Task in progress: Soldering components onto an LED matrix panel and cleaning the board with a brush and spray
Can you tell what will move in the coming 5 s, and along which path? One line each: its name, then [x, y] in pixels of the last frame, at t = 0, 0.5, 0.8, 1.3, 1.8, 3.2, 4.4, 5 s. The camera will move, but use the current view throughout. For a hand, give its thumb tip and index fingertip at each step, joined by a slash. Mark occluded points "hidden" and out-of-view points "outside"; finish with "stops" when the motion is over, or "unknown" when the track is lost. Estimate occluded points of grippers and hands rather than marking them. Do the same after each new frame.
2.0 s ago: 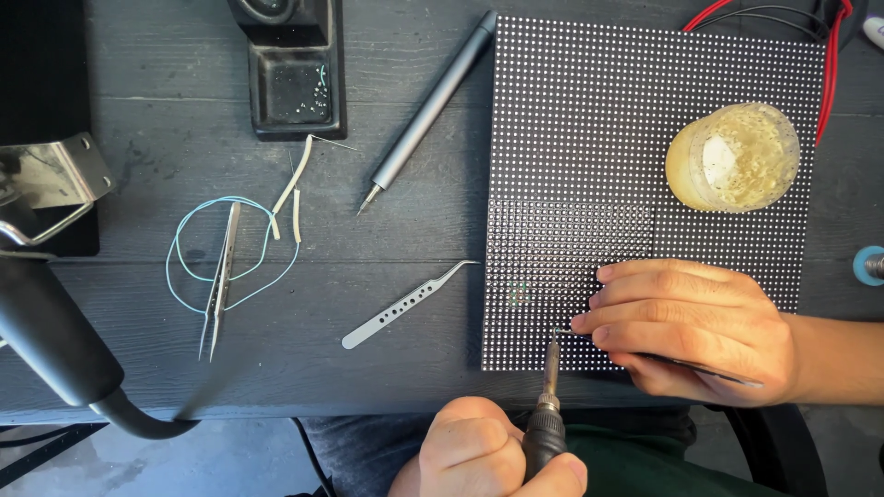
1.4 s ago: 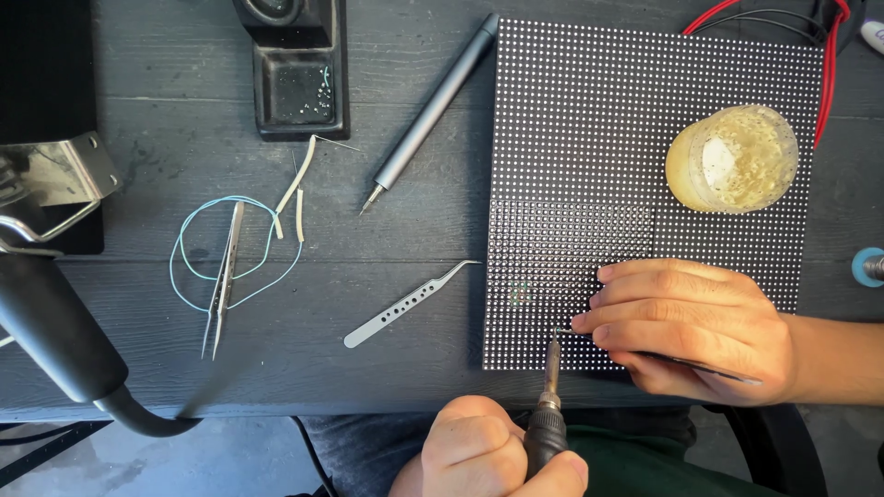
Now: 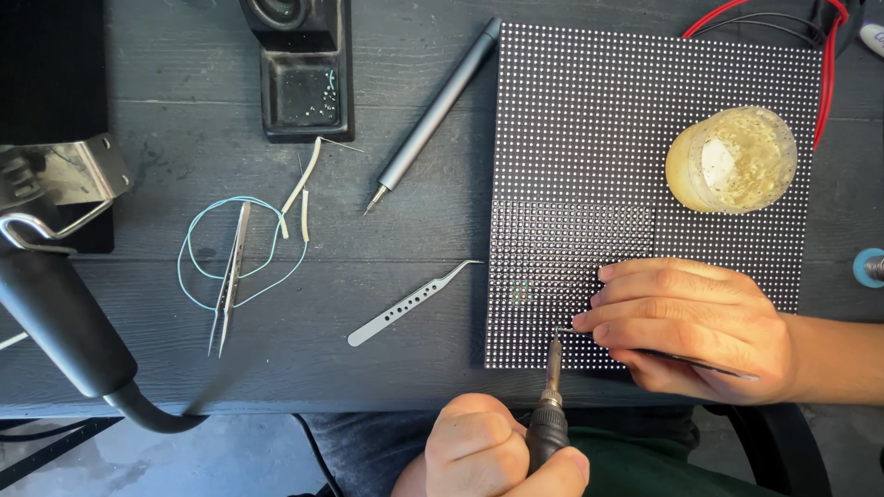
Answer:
left hand: [487, 425]/[539, 466] [504, 417]/[564, 452] [494, 430]/[551, 463] [505, 424]/[552, 469] [511, 434]/[554, 474] [517, 427]/[546, 474] [535, 425]/[568, 454] [529, 420]/[570, 452]

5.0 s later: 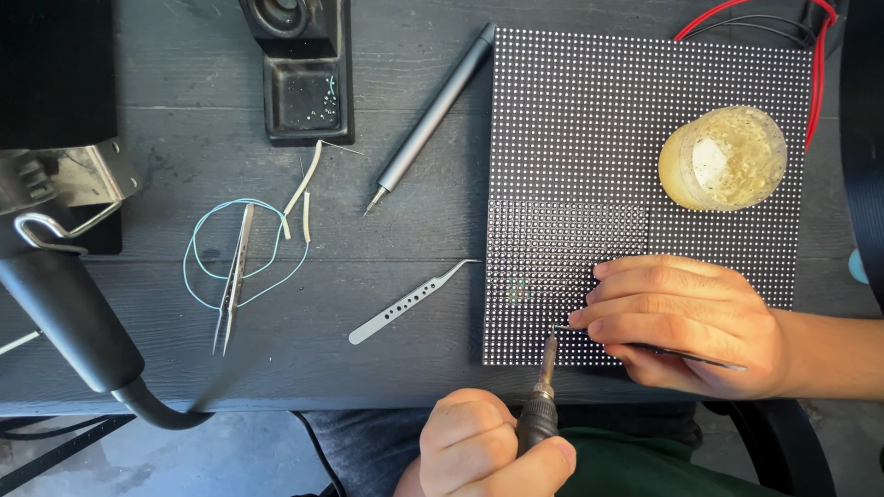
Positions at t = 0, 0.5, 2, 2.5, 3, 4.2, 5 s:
black-handled soldering iron: [537, 422] [536, 423] [543, 422] [542, 422] [544, 424] [526, 432] [532, 483]
black tweezers: [656, 348] [657, 349] [659, 348] [658, 349] [660, 350] [667, 349] outside
left hand: [523, 413]/[563, 444] [530, 443]/[566, 448] [531, 428]/[565, 444] [535, 434]/[567, 443] [533, 415]/[569, 447] [526, 454]/[547, 457] outside
right hand: [614, 354]/[597, 329] [614, 354]/[598, 329] [616, 355]/[599, 330] [615, 355]/[599, 330] [614, 352]/[598, 331] [623, 355]/[605, 334] outside/[759, 470]

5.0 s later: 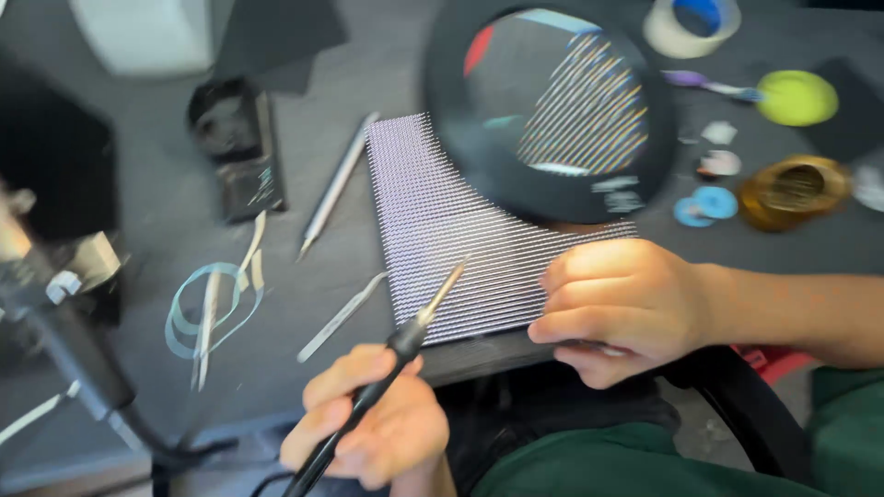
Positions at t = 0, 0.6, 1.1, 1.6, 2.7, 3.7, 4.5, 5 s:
black-handled soldering iron: [389, 364] [739, 381] outside outside outside [762, 374] [533, 351] [522, 352]
black tweezers: [587, 344] [741, 269] [736, 264] [736, 264] [736, 264] [736, 264] [736, 264] hidden
gold tip cleaner pot with brass wool: [793, 193] [793, 193] [812, 216] [811, 228] [830, 199] [830, 199] hidden hidden
blue solder wire spool: [706, 207] [706, 207] [706, 207] [706, 207] [706, 207] [557, 337] [354, 332] [348, 334]
left hand: [340, 468]/[337, 423] [706, 444]/[687, 413] outside outside unknown
right hand: [571, 351]/[547, 332] [783, 284]/[793, 254] [841, 241]/outside [846, 269]/outside outside [783, 405]/[796, 375] [560, 363]/[545, 341] [564, 375]/[542, 349]

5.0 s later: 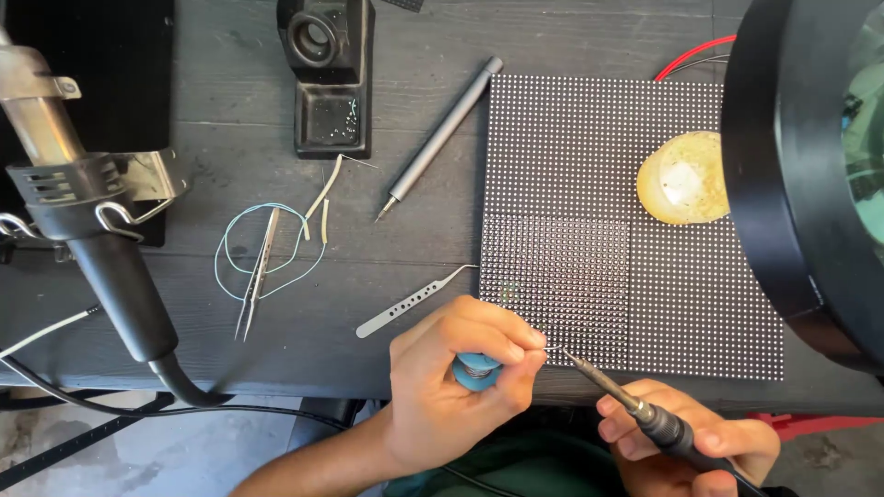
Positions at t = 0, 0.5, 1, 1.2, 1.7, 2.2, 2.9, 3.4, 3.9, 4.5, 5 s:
black-handled soldering iron: [674, 438] [669, 438] [667, 433] [666, 432] [664, 433] [669, 435] [721, 454] [695, 448] [664, 445] [638, 453] [620, 436]
blue solder wire spool: [477, 369] [470, 376] [467, 374] [467, 375] [465, 374] [441, 360] [356, 263] [348, 260] stops
curved silver tweezers with holes: [412, 300] [412, 300] [412, 300] [412, 300] [412, 300] [412, 300] [412, 300] [435, 282] [486, 260] [505, 308] [515, 315]
left hand: [537, 349]/[512, 357] [536, 354]/[508, 366] [533, 356]/[507, 364] [531, 355]/[505, 366] [528, 356]/[503, 364] [492, 340]/[468, 346] [404, 292]/[407, 280] [424, 310]/[425, 281] [530, 285]/[545, 261] [528, 315]/[535, 297] [523, 319]/[525, 302]
right hand: [738, 495]/[708, 448] [734, 491]/[703, 447] [740, 494]/[708, 448] [732, 492]/[704, 446] [721, 486]/[700, 445] [714, 484]/[694, 442] outside/[728, 458] [715, 492]/[711, 492] [648, 454]/outside [606, 462]/[612, 471] [599, 451]/[595, 455]

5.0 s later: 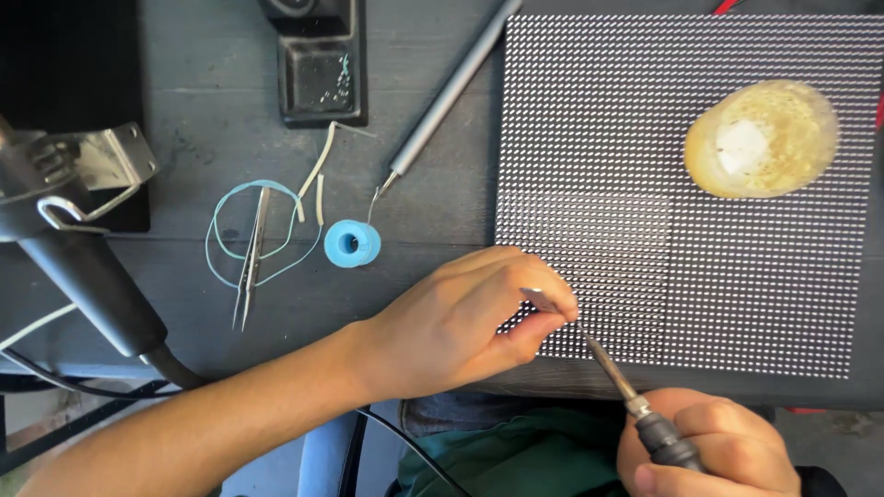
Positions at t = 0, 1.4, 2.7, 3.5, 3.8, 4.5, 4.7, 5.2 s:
black-handled soldering iron: [670, 450] [661, 437] [660, 428] stops
curved silver tweezers with holes: [544, 302] [544, 305] [555, 309] [564, 314] stops
left hand: [558, 319]/[563, 301] [556, 316]/[558, 305] [559, 320]/[567, 303] [565, 327]/[583, 305] stops
right hand: [645, 468]/[639, 469] [626, 435]/[636, 466] [639, 428]/[640, 465] [648, 418]/[649, 463] [636, 421]/[652, 466] [630, 426]/[653, 465] [635, 425]/[656, 471] [641, 391]/[648, 460]

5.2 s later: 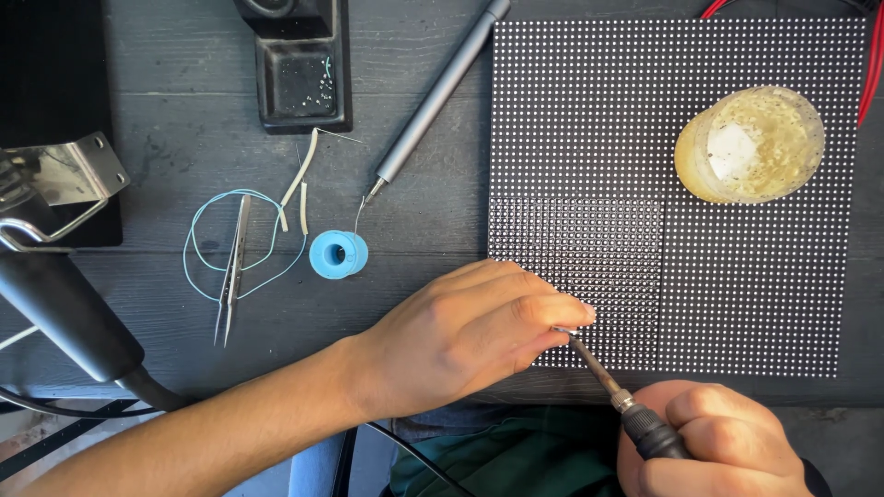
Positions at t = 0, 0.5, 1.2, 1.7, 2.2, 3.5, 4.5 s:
right hand: [639, 401]/[648, 472] [624, 404]/[647, 472] [622, 418]/[645, 480] [622, 419]/[642, 485] [623, 418]/[647, 485] [617, 431]/[643, 481] [624, 434]/[639, 478]

